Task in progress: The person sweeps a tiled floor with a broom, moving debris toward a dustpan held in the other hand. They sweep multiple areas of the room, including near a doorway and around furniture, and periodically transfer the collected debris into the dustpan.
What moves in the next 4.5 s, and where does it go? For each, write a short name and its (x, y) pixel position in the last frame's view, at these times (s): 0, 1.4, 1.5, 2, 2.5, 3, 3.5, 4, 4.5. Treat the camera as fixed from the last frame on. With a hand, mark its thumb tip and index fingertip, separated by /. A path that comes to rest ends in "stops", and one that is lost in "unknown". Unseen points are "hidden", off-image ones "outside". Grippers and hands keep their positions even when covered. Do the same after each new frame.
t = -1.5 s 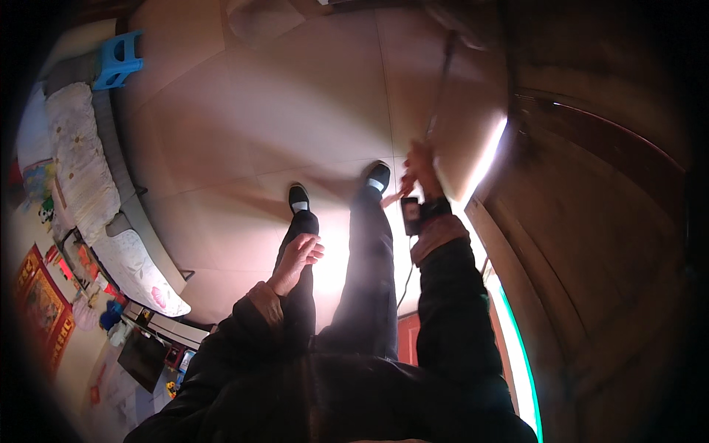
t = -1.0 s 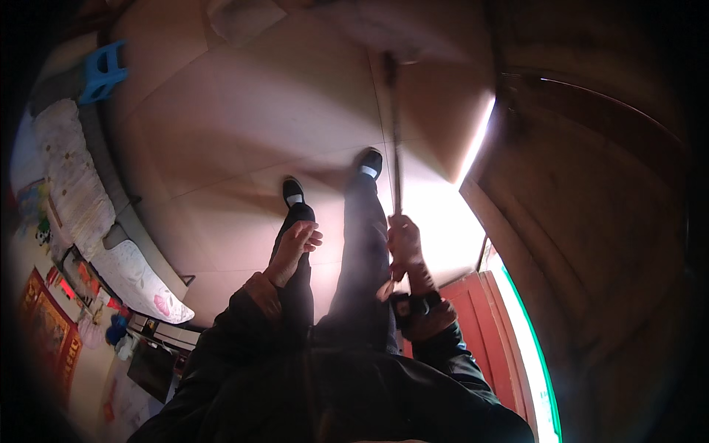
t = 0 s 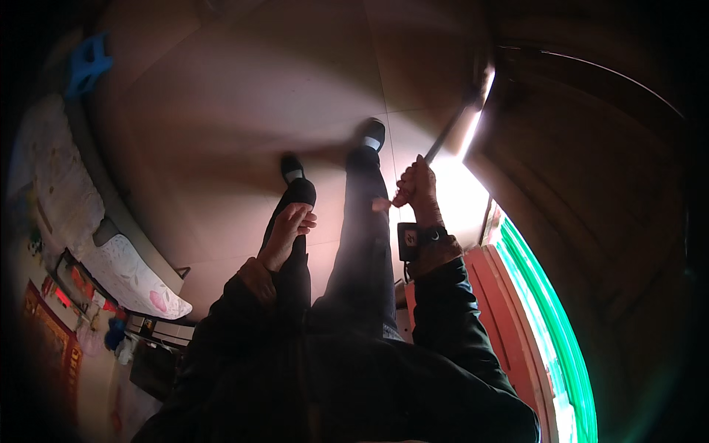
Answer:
long-handled broom: (445, 133) (363, 166) (376, 163) (343, 224) (370, 267) (252, 279) (242, 263) (230, 255) (261, 249)
red door with metal latch: (587, 210) (587, 210) (587, 210) (587, 210) (622, 231) (647, 303) hidden hidden hidden
left hand: (302, 207)/(309, 210) (273, 245)/(281, 247) (283, 252)/(291, 253) (339, 264)/(345, 272) (365, 298)/(364, 300) (264, 291)/(264, 298) (251, 280)/(248, 288) (244, 259)/(247, 272) (268, 275)/(280, 272)
right hand: (410, 165)/(406, 178) (348, 221)/(346, 225) (343, 207)/(344, 214) (328, 277)/(324, 280) (577, 313)/(583, 305) (552, 336)/(567, 330) (600, 327)/(617, 311) (660, 245)/(685, 247) unknown

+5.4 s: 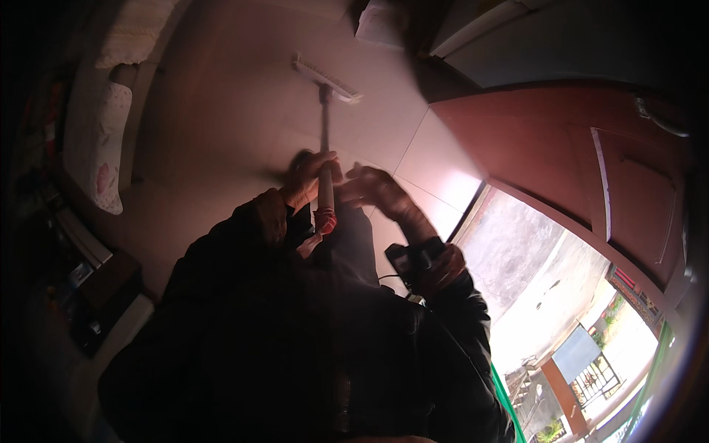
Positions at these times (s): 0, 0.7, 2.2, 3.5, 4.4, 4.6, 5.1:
long-handled broom: (326, 131) (359, 87) (360, 197) (250, 131) (277, 70) (267, 46) outside
left hand: (332, 153)/(336, 165) (321, 165)/(325, 171) (287, 192)/(290, 196) (227, 196)/(232, 200) (202, 100)/(206, 105) (171, 66)/(175, 72) unknown
right hand: (368, 168)/(356, 168) (352, 135)/(353, 143) (362, 249)/(365, 256) (251, 172)/(250, 174) (270, 130)/(269, 139) (258, 98)/(255, 106) outside

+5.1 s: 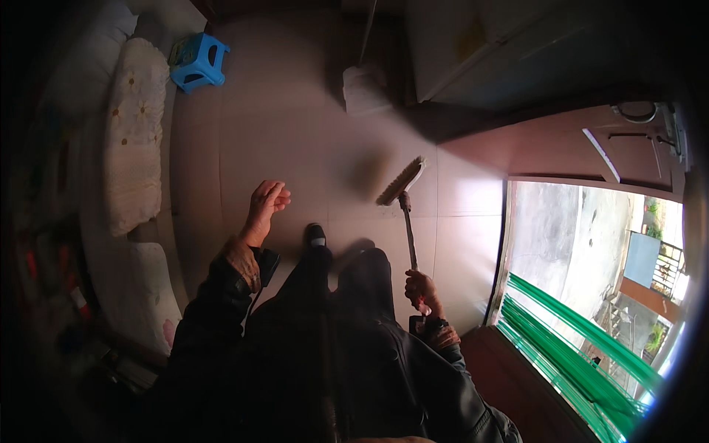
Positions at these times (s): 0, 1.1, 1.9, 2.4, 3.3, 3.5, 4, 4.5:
long-handled broom: (410, 233) outside outside outside outside outside outside (511, 40)
white long-handled dustpan: (364, 86) outside outside outside outside outside outside (524, 4)
left hand: (281, 184)/(283, 187) outside unknown
right hand: (411, 271)/(411, 275) outside outside outside outside outside outside (510, 44)/(509, 44)

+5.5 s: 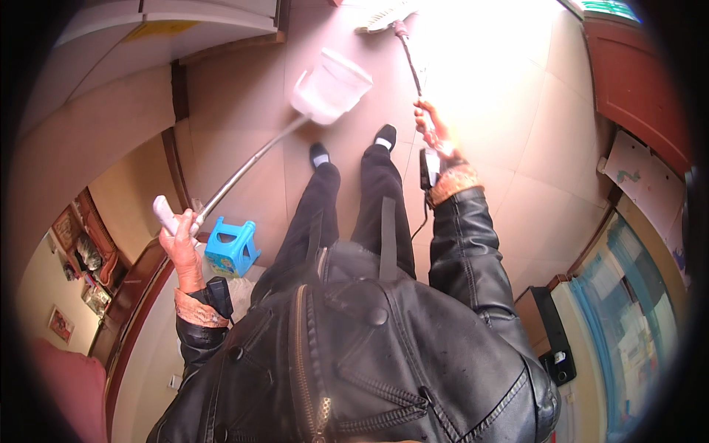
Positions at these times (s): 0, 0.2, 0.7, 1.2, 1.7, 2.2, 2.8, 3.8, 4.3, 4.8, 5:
long-handled broom: (413, 69) (492, 108) (412, 140) (508, 117) (563, 91) (542, 110) (531, 67) (554, 130) (537, 183) (480, 167) (469, 179)
white long-handled dustpan: (329, 89) (394, 77) (334, 85) (422, 71) (504, 66) (555, 78) (552, 72) (576, 126) (551, 186) (532, 173) (526, 160)
left hand: (192, 209)/(188, 216) (250, 220)/(247, 229) (230, 226)/(223, 227) (299, 156)/(294, 164) (418, 83)/(402, 74) (517, 83)/(506, 86) (506, 71)/(495, 74) (548, 130)/(538, 133) (521, 191)/(508, 188) (492, 176)/(480, 181) (489, 164)/(474, 162)
right hand: (427, 101)/(421, 107) (486, 144)/(487, 148) (432, 176)/(432, 180) (519, 166)/(516, 166) (550, 115)/(548, 117) (536, 156)/(537, 159) (539, 105)/(540, 115) (543, 165)/(540, 167) (516, 226)/(517, 231) (470, 216)/(472, 217) (473, 238)/(477, 238)

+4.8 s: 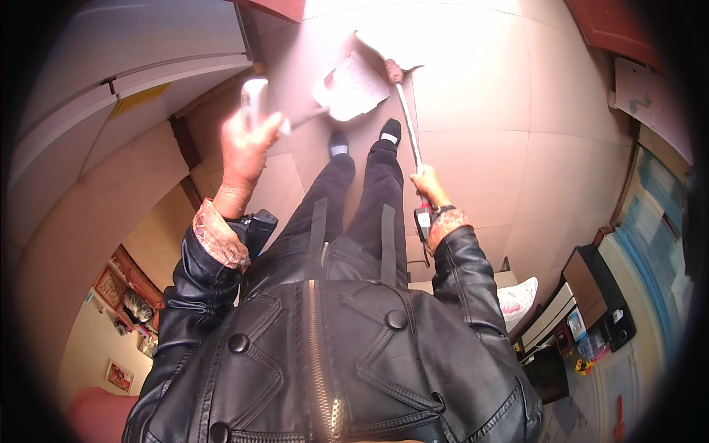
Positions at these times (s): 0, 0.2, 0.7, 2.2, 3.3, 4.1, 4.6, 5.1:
long-handled broom: (408, 122) (389, 136) (421, 106) (364, 42) (221, 144) (278, 122) (265, 118) (307, 170)
white long-handled dustpan: (351, 89) (338, 80) (332, 35) (269, 28) (136, 154) (168, 118) (156, 110) (249, 132)
left hand: (281, 115)/(269, 125) (272, 107)/(266, 112) (261, 79)/(258, 82) (180, 118)/(176, 128) (114, 214)/(115, 219) (144, 162)/(144, 167) (133, 153)/(131, 160) (194, 171)/(193, 174)
right hand: (414, 175)/(418, 176) (414, 197)/(421, 196) (403, 163)/(408, 164) (394, 96)/(401, 94) (248, 168)/(253, 160) (287, 170)/(293, 168) (276, 178)/(282, 175) (329, 211)/(331, 209)

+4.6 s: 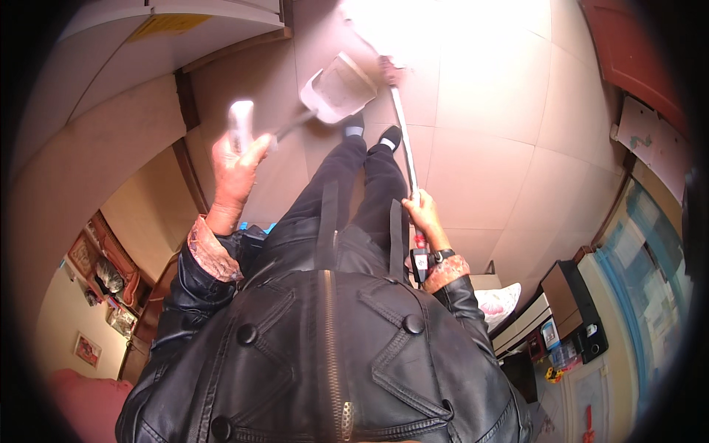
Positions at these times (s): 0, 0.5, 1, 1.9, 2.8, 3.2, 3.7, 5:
long-handled broom: (403, 133) (415, 191) (457, 129) (402, 146) (363, 188) (327, 234) (343, 185) (314, 245)
white long-handled dustpan: (338, 90) (435, 166) (411, 142) (351, 185) (296, 212) (278, 228) (281, 238) (263, 248)
left hand: (268, 137)/(259, 145) (368, 192)/(356, 191) (339, 190)/(334, 197) (291, 236)/(289, 243) (256, 250)/(254, 253) (241, 259)/(240, 262) (249, 271)/(247, 275) (247, 283)/(248, 287)
right hand: (406, 200)/(412, 199) (427, 233)/(427, 231) (444, 175)/(447, 175) (400, 188)/(403, 189) (364, 228)/(369, 225) (349, 268)/(352, 265) (350, 220)/(355, 219) (338, 267)/(342, 263)

